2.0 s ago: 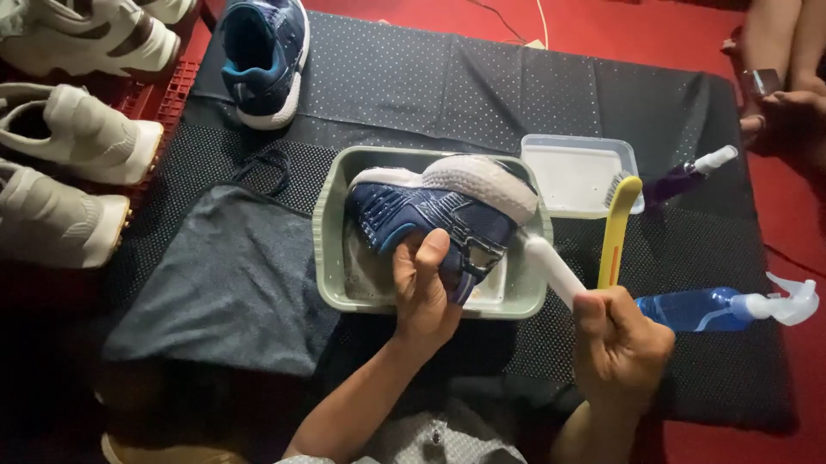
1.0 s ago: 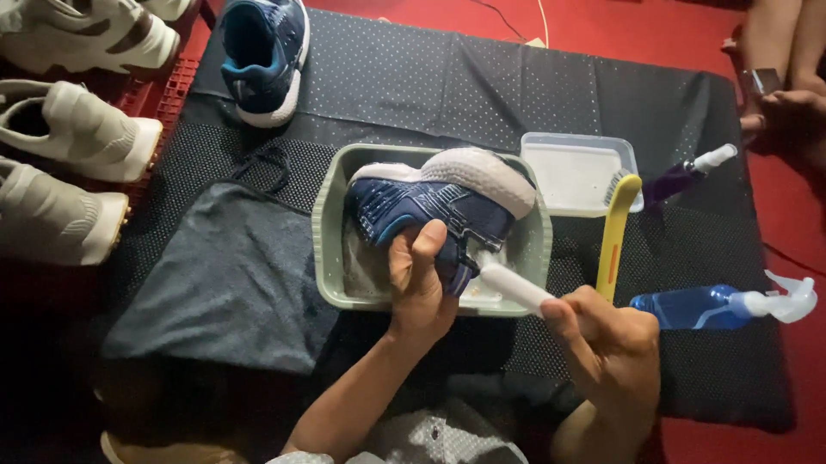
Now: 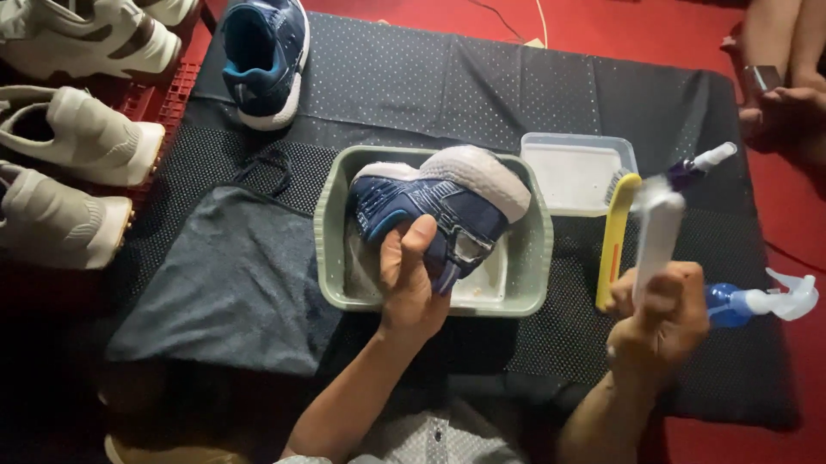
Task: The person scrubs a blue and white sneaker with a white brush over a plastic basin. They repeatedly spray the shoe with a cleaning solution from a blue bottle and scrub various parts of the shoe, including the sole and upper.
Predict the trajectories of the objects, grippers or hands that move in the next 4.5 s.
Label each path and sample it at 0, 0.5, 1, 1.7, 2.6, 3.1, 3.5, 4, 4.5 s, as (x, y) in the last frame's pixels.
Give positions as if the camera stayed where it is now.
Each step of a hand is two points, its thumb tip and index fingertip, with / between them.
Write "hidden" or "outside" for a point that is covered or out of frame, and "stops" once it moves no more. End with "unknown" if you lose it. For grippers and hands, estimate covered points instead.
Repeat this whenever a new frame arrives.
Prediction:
white brush: (658, 241) (566, 220) (565, 225) (565, 225) (565, 225) (565, 225) (565, 225) (565, 225) (579, 191)
blue spray bottle: (725, 307) (725, 307) (725, 307) (738, 332) (523, 346) (731, 313) (703, 274) (713, 273) (713, 273)
left hand: (421, 228)/(437, 209) (414, 226)/(425, 207) (429, 246)/(432, 201) (423, 249)/(442, 206) (451, 263)/(458, 226) (433, 250)/(444, 220) (433, 251)/(442, 216) (432, 255)/(439, 217) (451, 249)/(442, 234)
right hand: (669, 282)/(643, 287) (568, 228)/(558, 233) (781, 345)/(766, 327) (737, 303)/outside (501, 372)/(489, 291) (709, 271)/(778, 284) (676, 247)/(743, 261) (613, 241)/(625, 235) (577, 203)/(583, 183)

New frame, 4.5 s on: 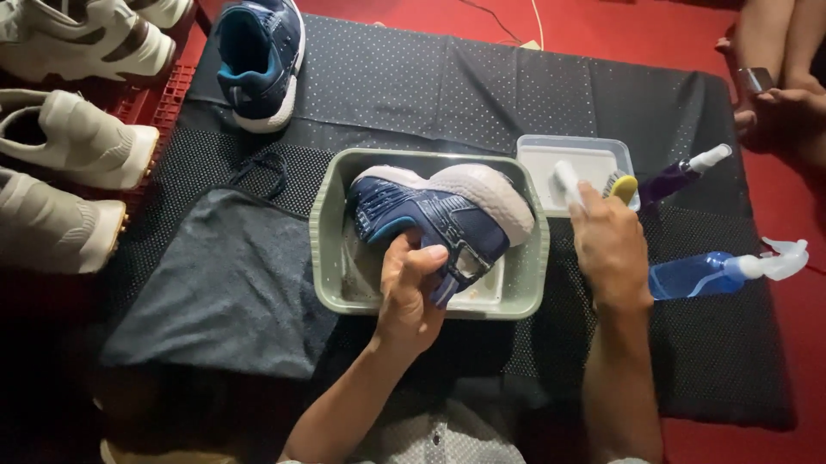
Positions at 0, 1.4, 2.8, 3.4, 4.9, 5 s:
white brush: (574, 193) (592, 183) (572, 223) (585, 218) (512, 304) (510, 282)
left hand: (448, 251)/(440, 236) (438, 256)/(445, 223) (449, 252)/(439, 241) (449, 251)/(441, 239) (444, 267)/(442, 225) (452, 270)/(454, 229)
right hand: (573, 205)/(579, 186) (601, 205)/(608, 182) (564, 251)/(589, 213) (569, 248)/(598, 211) (533, 326)/(535, 302) (533, 304)/(532, 284)

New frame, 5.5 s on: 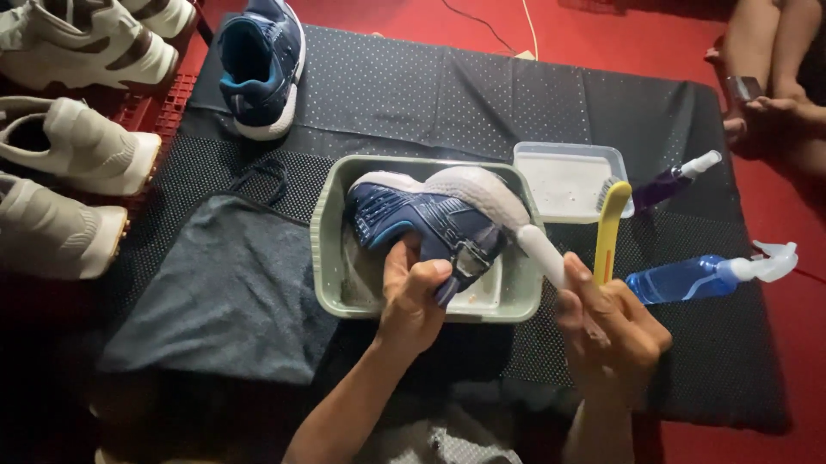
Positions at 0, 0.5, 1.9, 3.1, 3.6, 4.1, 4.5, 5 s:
blue and white sneaker: (440, 220) (436, 222) (438, 227) (447, 234) (451, 238) (444, 244) (443, 214) (442, 215)
white brush: (558, 273) (504, 292) (543, 278) (527, 286) (533, 283) (523, 245) (513, 272) (505, 283)
left hand: (440, 273)/(445, 239) (441, 273)/(439, 233) (429, 266)/(437, 230) (462, 283)/(473, 251) (469, 283)/(484, 263) (464, 289)/(472, 259) (434, 262)/(439, 206) (419, 252)/(437, 207)
right hand: (563, 288)/(577, 262) (520, 315)/(526, 294) (560, 301)/(563, 287) (563, 312)/(554, 273) (573, 313)/(561, 275) (538, 267)/(539, 227) (539, 298)/(541, 285) (535, 304)/(531, 309)

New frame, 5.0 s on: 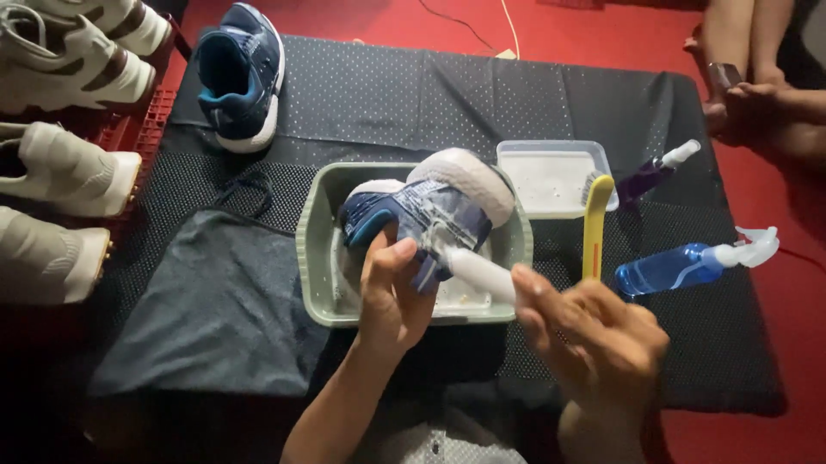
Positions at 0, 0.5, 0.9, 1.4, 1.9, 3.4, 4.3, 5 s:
blue and white sneaker: (429, 214) (442, 194) (439, 194) (432, 199) (444, 191) (417, 185) (401, 183) (408, 182)
white brush: (494, 280) (491, 243) (479, 243) (474, 235) (475, 250) (469, 265) (482, 252) (456, 270)
left hand: (406, 252)/(424, 206) (373, 212)/(405, 194) (366, 200)/(399, 189) (358, 206)/(389, 194) (378, 211)/(408, 195) (347, 176)/(374, 174) (333, 179)/(359, 172) (338, 175)/(365, 169)
right hand: (525, 298)/(521, 304) (508, 266)/(507, 233) (490, 259)/(492, 226) (478, 247)/(485, 223) (491, 275)/(502, 253) (475, 272)/(485, 252) (480, 256)/(510, 257) (458, 273)/(501, 271)

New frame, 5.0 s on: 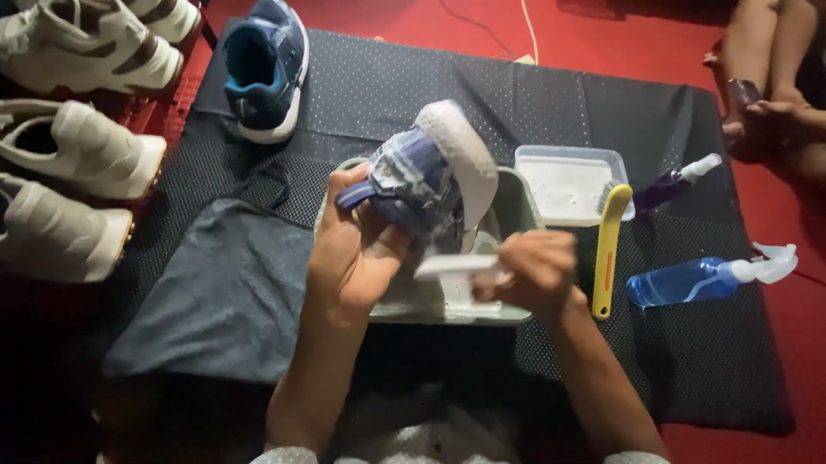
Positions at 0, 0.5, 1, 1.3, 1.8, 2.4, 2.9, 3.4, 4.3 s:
blue and white sneaker: (426, 178) (424, 185) (406, 176) (415, 179) (393, 171) (403, 179) (434, 208) (454, 238) (438, 247)
white brush: (467, 268) (488, 263) (488, 258) (487, 219) (473, 261) (443, 262) (595, 253) (602, 291) (464, 250)
left hand: (359, 168)/(384, 163) (358, 179)/(381, 173) (334, 174)/(365, 166) (338, 178)/(370, 173) (323, 199)/(346, 183) (345, 213)/(363, 192) (449, 273)/(441, 214) (510, 295)/(496, 245) (530, 328)/(525, 282)
right hand: (470, 271)/(511, 271) (482, 267)/(515, 271) (492, 270)/(523, 277) (495, 246)/(509, 257) (487, 283)/(504, 288) (445, 281)/(475, 283) (579, 292)/(567, 287) (618, 319)/(616, 282) (468, 263)/(475, 243)

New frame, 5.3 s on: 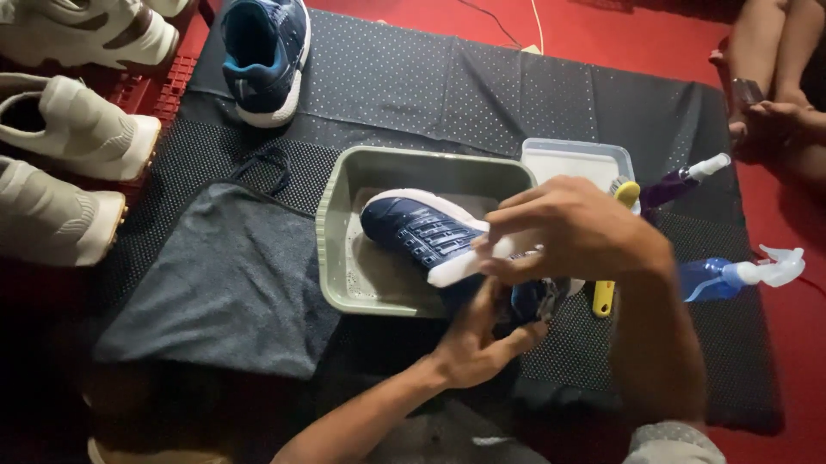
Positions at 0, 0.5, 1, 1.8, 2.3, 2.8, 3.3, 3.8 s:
blue and white sneaker: (452, 245) (460, 247) (463, 248) (469, 249) (468, 246) (467, 247) stops
white brush: (478, 260) (496, 242) (575, 270) (577, 335) (589, 311) (592, 313) (582, 266) (574, 272)
left hand: (535, 332)/(538, 274) (532, 332)/(527, 279) (530, 332)/(525, 289) (529, 353)/(522, 280) (521, 326)/(528, 282) (524, 326)/(526, 280) (526, 340)/(522, 305) (526, 341)/(522, 306)
right hand: (496, 271)/(485, 243) (514, 253)/(506, 227) (590, 294)/(601, 272) (583, 348)/(590, 323) (587, 323)/(600, 302) (588, 317)/(603, 305) (579, 285)/(582, 263) (556, 290)/(573, 274)

